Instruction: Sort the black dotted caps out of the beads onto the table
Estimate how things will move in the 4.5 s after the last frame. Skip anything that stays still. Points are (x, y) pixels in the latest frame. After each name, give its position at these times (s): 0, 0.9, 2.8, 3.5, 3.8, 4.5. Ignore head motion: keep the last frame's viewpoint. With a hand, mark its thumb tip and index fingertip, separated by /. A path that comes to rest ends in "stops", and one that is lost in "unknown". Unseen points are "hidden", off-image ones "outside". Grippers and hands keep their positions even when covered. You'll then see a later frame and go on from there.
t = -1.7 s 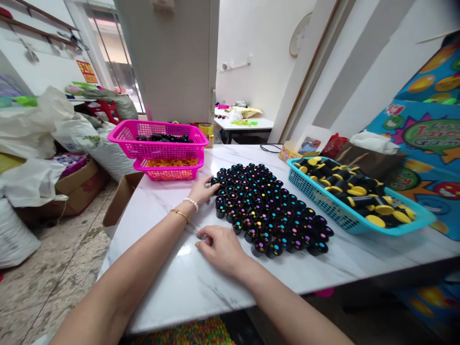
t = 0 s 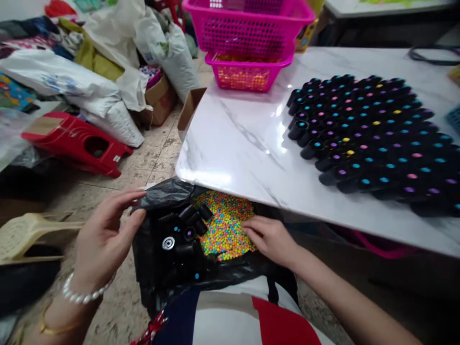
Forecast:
black cap with purple dot: hidden (219, 235) (229, 239) (263, 191) (264, 174) (264, 174)
black cap with pink dot: hidden hidden hidden (222, 244) (222, 244) (217, 235)
left hand: (149, 212)/(147, 198) (153, 256)/(162, 251) unknown
right hand: (244, 231)/(238, 231) (221, 242)/(213, 233) (232, 244)/(223, 229) (259, 199)/(259, 184) (261, 199)/(265, 180) (221, 237)/(221, 229)

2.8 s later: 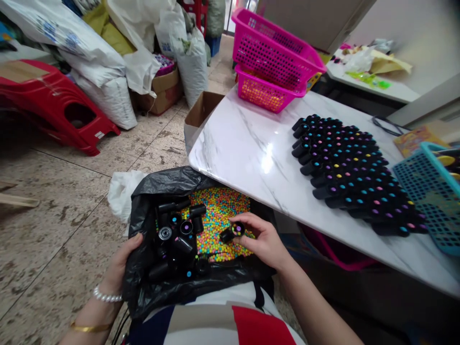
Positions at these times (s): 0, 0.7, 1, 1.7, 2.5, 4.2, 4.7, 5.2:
black cap with purple dot: (233, 232) (274, 191) (274, 178) stops
black cap with pink dot: hidden (228, 235) (228, 235) (220, 228) hidden (292, 190) stops
black cap with blue dot: hidden hidden hidden hidden hidden (198, 210) (198, 210) (211, 215)
right hand: (235, 236)/(230, 221) (270, 197)/(273, 184) (272, 197)/(280, 181) (222, 230)/(222, 223) (234, 238)/(224, 230) (290, 196)/(297, 186) (220, 230)/(212, 217) (228, 217)/(210, 208)

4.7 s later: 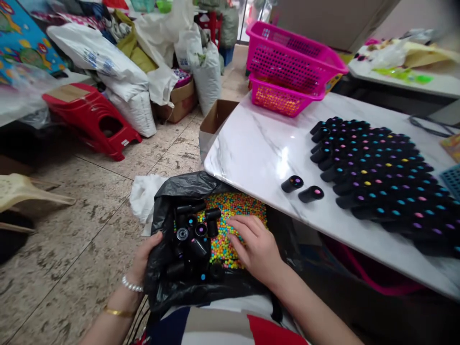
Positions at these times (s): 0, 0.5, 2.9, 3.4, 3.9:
black cap with blue dot: (213, 214) (225, 219) (282, 240) (322, 202) (322, 202)
right hand: (235, 235)/(227, 221) (243, 222)/(224, 212) (283, 250)/(287, 232) (324, 218)/(322, 221) (220, 232)/(208, 220)

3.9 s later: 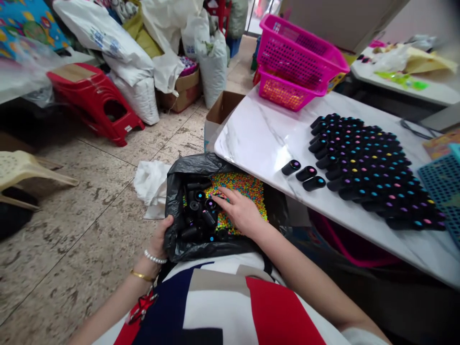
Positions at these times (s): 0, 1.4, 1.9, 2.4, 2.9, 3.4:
black cap with purple dot: (291, 168) (291, 168) (291, 168) (291, 168) (294, 168) (301, 154)
black cap with pink dot: (306, 173) (306, 173) (306, 173) (306, 173) (310, 164) (311, 151)
black cap with blue dot: (314, 183) (314, 183) (314, 183) (314, 183) (312, 175) (316, 159)
black cap with purple and yellow dots: hidden (245, 211) (257, 206) (321, 206) (309, 184) (312, 166)
right hand: (225, 207)/(214, 197) (255, 213)/(244, 206) (255, 214)/(256, 205) (319, 211)/(323, 203) (311, 189)/(308, 181) (316, 171)/(317, 165)

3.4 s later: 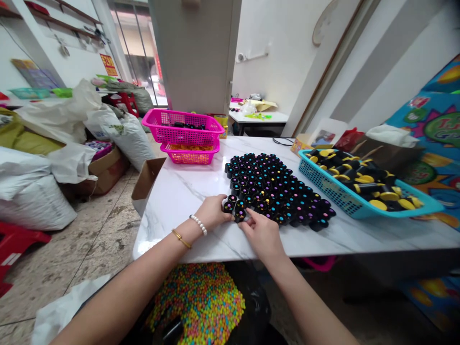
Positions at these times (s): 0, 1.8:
left hand: (235, 217)/(231, 199) outside
right hand: (244, 219)/(243, 212) (187, 342)/(181, 313)

